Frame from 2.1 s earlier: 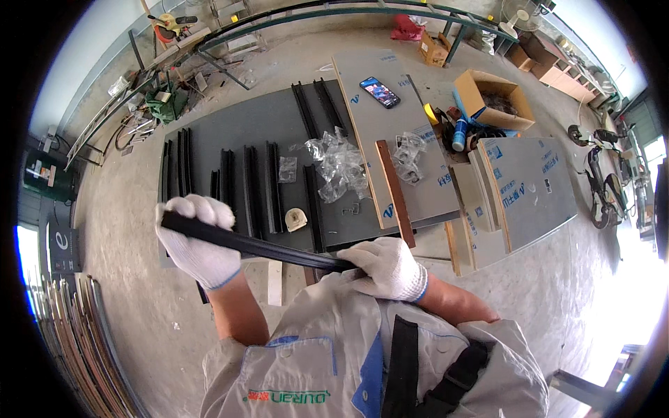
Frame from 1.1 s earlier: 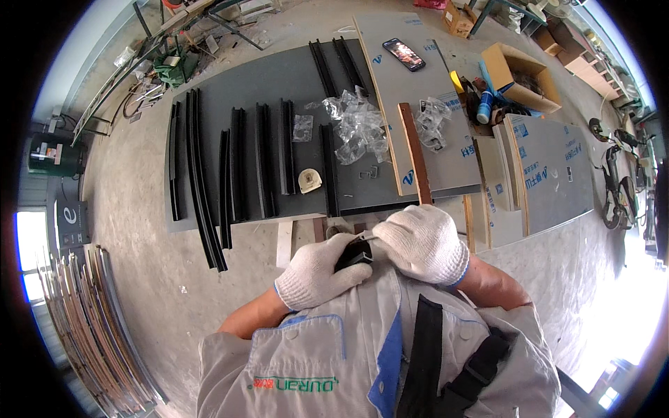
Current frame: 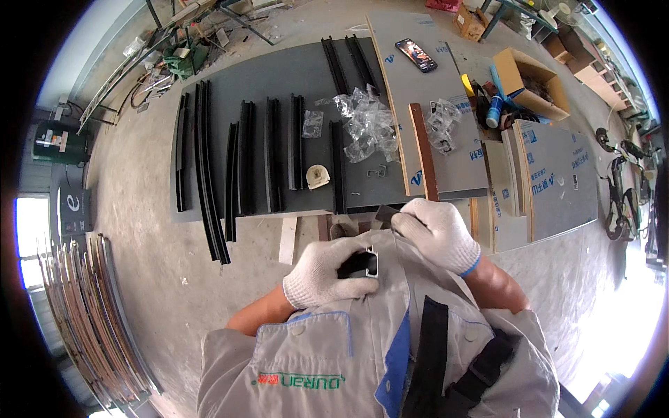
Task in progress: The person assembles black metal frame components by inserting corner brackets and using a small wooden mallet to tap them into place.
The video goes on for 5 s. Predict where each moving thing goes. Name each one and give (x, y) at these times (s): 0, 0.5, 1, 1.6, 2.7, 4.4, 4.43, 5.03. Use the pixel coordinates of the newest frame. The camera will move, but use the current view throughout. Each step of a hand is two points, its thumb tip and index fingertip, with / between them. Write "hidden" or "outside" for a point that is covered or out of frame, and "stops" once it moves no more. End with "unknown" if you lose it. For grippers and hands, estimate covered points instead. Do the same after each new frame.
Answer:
black metal channel profile: (359, 264) (363, 263) (355, 253) (355, 256) (357, 255) (362, 247) stops
flat metal file with wooden handle: (389, 216) (391, 215) (382, 238) (381, 255) hidden hidden hidden (384, 243)
left hand: (373, 287)/(368, 250) (377, 280)/(366, 243) (372, 266)/(353, 243) (369, 264)/(349, 249) (374, 271)/(354, 251) (379, 258)/(358, 246) (379, 257)/(358, 246) (380, 251)/(356, 243)
right hand: (397, 221)/(402, 221) (402, 220)/(409, 222) (394, 246)/(402, 242) (393, 261)/(389, 249) (392, 245)/(402, 242) (403, 227)/(409, 226) (401, 235)/(408, 234) (396, 252)/(402, 247)

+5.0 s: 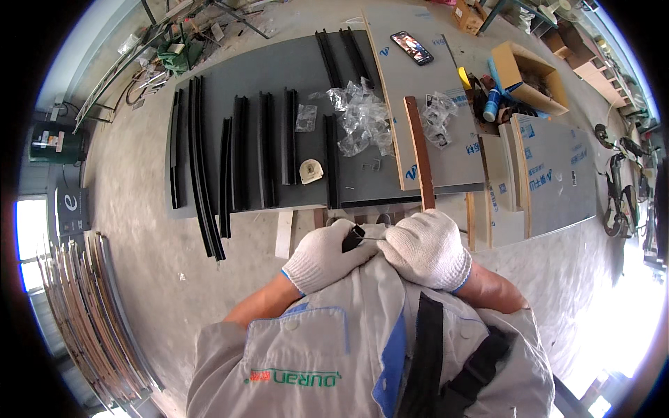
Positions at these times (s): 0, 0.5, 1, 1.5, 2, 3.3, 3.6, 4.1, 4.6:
black metal channel profile: (353, 238) (353, 241) (350, 240) (326, 246) (339, 244) (351, 253) (351, 257) (354, 244) (354, 247)
flat metal file with wooden handle: (376, 239) (385, 219) (389, 215) (384, 216) hidden (365, 222) (370, 226) (390, 239) (382, 244)
left hand: (373, 247)/(349, 239) (370, 247)/(348, 238) (352, 253)/(356, 240) (354, 236)/(355, 230) (366, 249)/(359, 240) (362, 278)/(367, 266) (360, 275)/(364, 265) (362, 254)/(357, 237) (361, 256)/(355, 232)
right hand: (389, 249)/(395, 243) (399, 233)/(405, 230) (396, 229)/(396, 226) (394, 229)/(393, 220) (385, 248)/(373, 232) (377, 234)/(378, 230) (372, 232)/(379, 227) (390, 246)/(400, 239) (391, 234)/(402, 231)

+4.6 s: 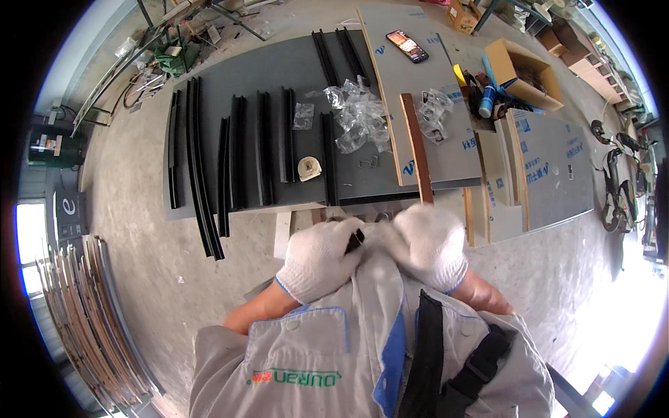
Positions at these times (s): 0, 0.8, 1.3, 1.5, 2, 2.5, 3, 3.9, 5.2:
black metal channel profile: (354, 240) (338, 232) (348, 233) (347, 236) (352, 234) (346, 232) (344, 240) (355, 246) (270, 180)
flat metal file with wooden handle: (382, 235) (370, 244) (354, 246) (357, 250) (355, 251) (381, 204) (373, 233) (367, 241) (456, 160)
left hand: (361, 249)/(355, 226) (361, 270)/(355, 214) (370, 276)/(361, 217) (370, 280)/(359, 222) (371, 284)/(367, 219) (375, 270)/(358, 218) (355, 260)/(368, 244) (364, 267)/(376, 255) (257, 150)/(254, 136)
right hand: (391, 225)/(402, 222) (371, 263)/(367, 251) (362, 257)/(372, 257) (365, 262)/(374, 260) (366, 260)/(376, 257) (381, 240)/(380, 238) (384, 235)/(385, 223) (374, 242)/(362, 222) (440, 162)/(449, 163)

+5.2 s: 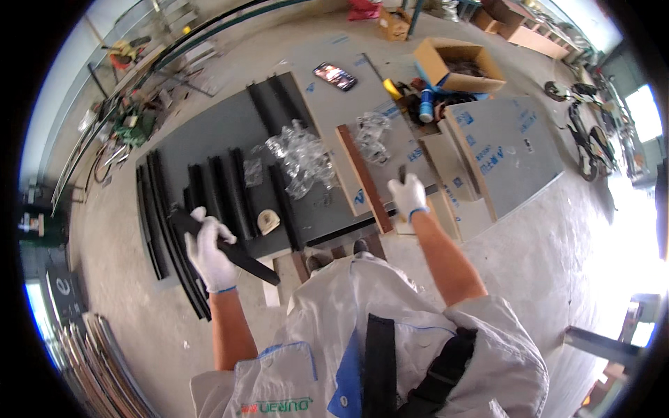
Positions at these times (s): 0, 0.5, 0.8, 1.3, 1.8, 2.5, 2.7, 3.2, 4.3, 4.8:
black metal channel profile: (228, 248) (258, 283) (260, 288) (269, 264) (261, 277) (288, 259) (281, 260) (267, 257) (299, 269) (302, 267)
small metal corner bracket: (325, 200) (325, 204) (325, 206) (324, 211) (315, 222) (298, 242) (307, 256) (306, 241) (309, 265) (309, 255)
left hand: (209, 224)/(205, 211) (266, 280)/(258, 260) (268, 285)/(260, 265) (278, 267)/(269, 262) (275, 279)/(266, 276) (298, 254)/(287, 251) (293, 253)/(283, 251) (288, 254)/(275, 252) (304, 282)/(287, 258) (306, 283)/(289, 260)
right hand: (388, 182)/(399, 179) (329, 202)/(331, 202) (331, 203)/(333, 200) (330, 212)/(330, 218) (318, 202)/(318, 202) (305, 246)/(300, 246) (315, 255)/(306, 256) (317, 244)/(310, 243) (325, 261)/(313, 259) (324, 262)/(319, 253)

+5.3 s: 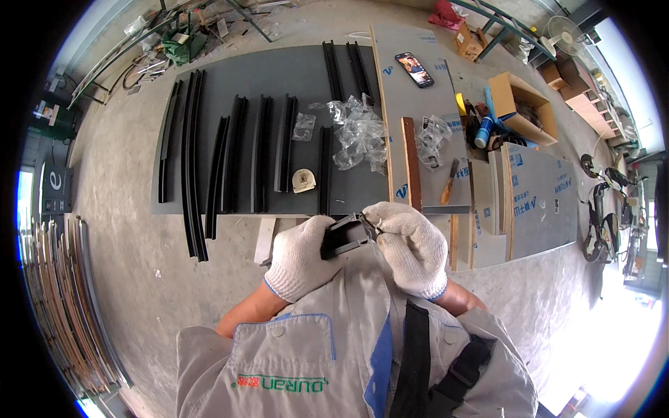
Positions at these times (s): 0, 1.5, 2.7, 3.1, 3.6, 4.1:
black metal channel profile: (342, 237) (340, 236) (346, 199) (349, 205) (347, 209) (322, 199)
small metal corner bracket: (369, 226) (359, 222) (362, 186) (369, 192) (363, 201) (333, 191)
left hand: (340, 254)/(330, 225) (344, 255)/(333, 225) (357, 205)/(346, 190) (359, 220)/(345, 197) (354, 218)/(344, 197) (330, 205)/(315, 190)
right hand: (380, 238)/(381, 226) (382, 250)/(368, 232) (383, 215)/(373, 182) (381, 216)/(374, 198) (379, 219)/(380, 195) (402, 197)/(414, 179)

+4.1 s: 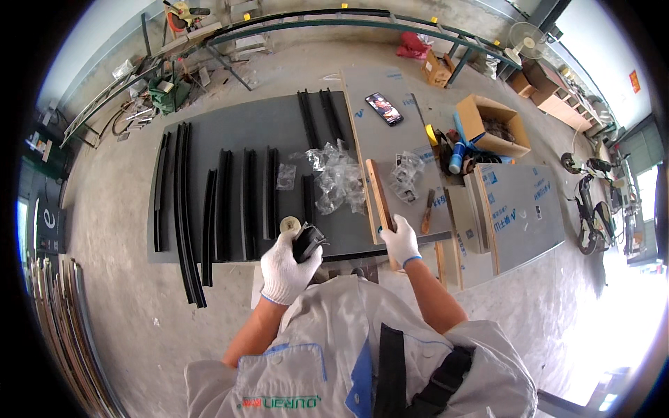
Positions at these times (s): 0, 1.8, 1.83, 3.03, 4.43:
black metal channel profile: (307, 243) (306, 221) (302, 216) (292, 234) (295, 286)
reddish-brown wooden stick: (380, 207) (354, 230) (362, 216) (382, 217) (390, 211)
small metal corner bracket: (317, 235) (317, 215) (309, 213) hidden hidden
left hand: (316, 248)/(301, 236) (317, 223)/(305, 214) (316, 221)/(305, 216) (204, 183)/(246, 179) (304, 298)/(288, 286)
right hand: (385, 233)/(395, 215) (390, 268)/(384, 238) (393, 259)/(389, 232) (346, 284)/(341, 258) (365, 216)/(369, 211)

